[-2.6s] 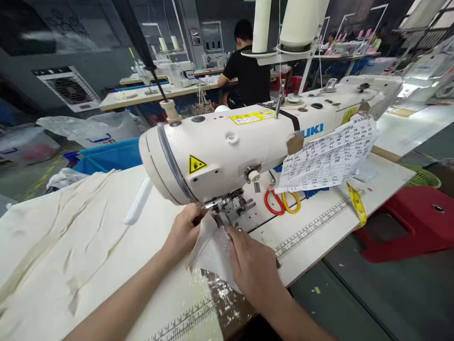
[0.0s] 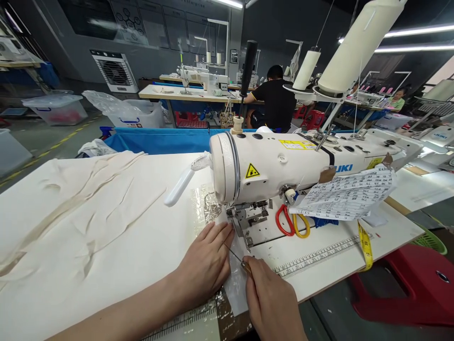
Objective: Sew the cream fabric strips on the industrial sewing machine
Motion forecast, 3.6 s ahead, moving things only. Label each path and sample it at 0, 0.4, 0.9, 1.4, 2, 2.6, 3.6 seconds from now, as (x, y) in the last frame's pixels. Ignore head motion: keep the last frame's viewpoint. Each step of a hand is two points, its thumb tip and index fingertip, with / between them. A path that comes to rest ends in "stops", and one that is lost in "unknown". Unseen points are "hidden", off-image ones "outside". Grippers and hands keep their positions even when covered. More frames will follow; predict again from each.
small sheer white fabric piece: (235, 275) (228, 264) (229, 254) (220, 224) (215, 215) (212, 207) (210, 202)
wooden-handled awl: (245, 266) (238, 256) (245, 273) (276, 288) (277, 285) (267, 286) hidden
left hand: (228, 254)/(237, 231) (225, 243)/(233, 225) (230, 251)/(236, 231) (234, 252)/(236, 231) (232, 257)/(237, 234) (231, 251)/(234, 227) (224, 238)/(230, 225)
right hand: (255, 274)/(241, 261) (250, 263)/(236, 254) (250, 281)/(239, 265) (269, 289)/(260, 275) (269, 291)/(262, 273) (260, 285)/(253, 272) (236, 258)/(228, 240)

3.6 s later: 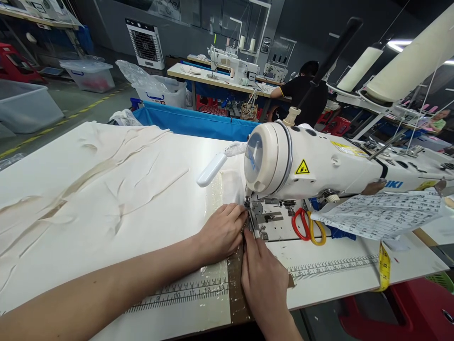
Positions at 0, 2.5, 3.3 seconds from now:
large cream fabric piece with banded edge: (138, 189) (108, 244) (137, 274)
left hand: (241, 228)/(248, 216) outside outside/(121, 331)
right hand: (253, 249)/(246, 231) (162, 222)/(162, 225) unknown

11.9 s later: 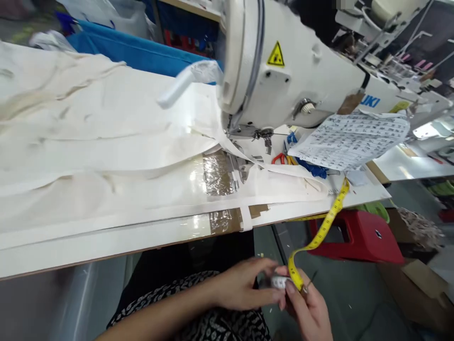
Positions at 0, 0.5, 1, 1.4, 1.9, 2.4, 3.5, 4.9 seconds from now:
wooden-handled awl: (306, 287) (259, 284) (191, 280) (188, 212) (197, 201) (197, 203) (177, 226) (213, 198)
yellow and white tape measure: (312, 246) (266, 268) (261, 249) (127, 229) (143, 215) (142, 215) (157, 213) (152, 209)
left hand: (279, 296)/(281, 275) (155, 310)/(153, 326) (179, 296)/(178, 299) (42, 249)/(59, 262) (70, 245)/(86, 221) (72, 241)/(90, 218) (136, 243)/(151, 212) (210, 232)/(216, 208)

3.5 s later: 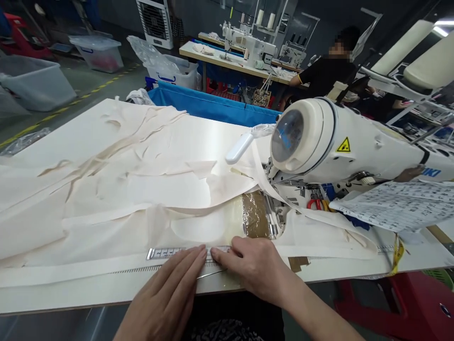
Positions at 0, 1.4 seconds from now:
wooden-handled awl: (221, 271) (255, 243)
left hand: (188, 286)/(207, 257) (255, 285)/(260, 256)
right hand: (228, 255)/(214, 252) (259, 248)/(261, 252)

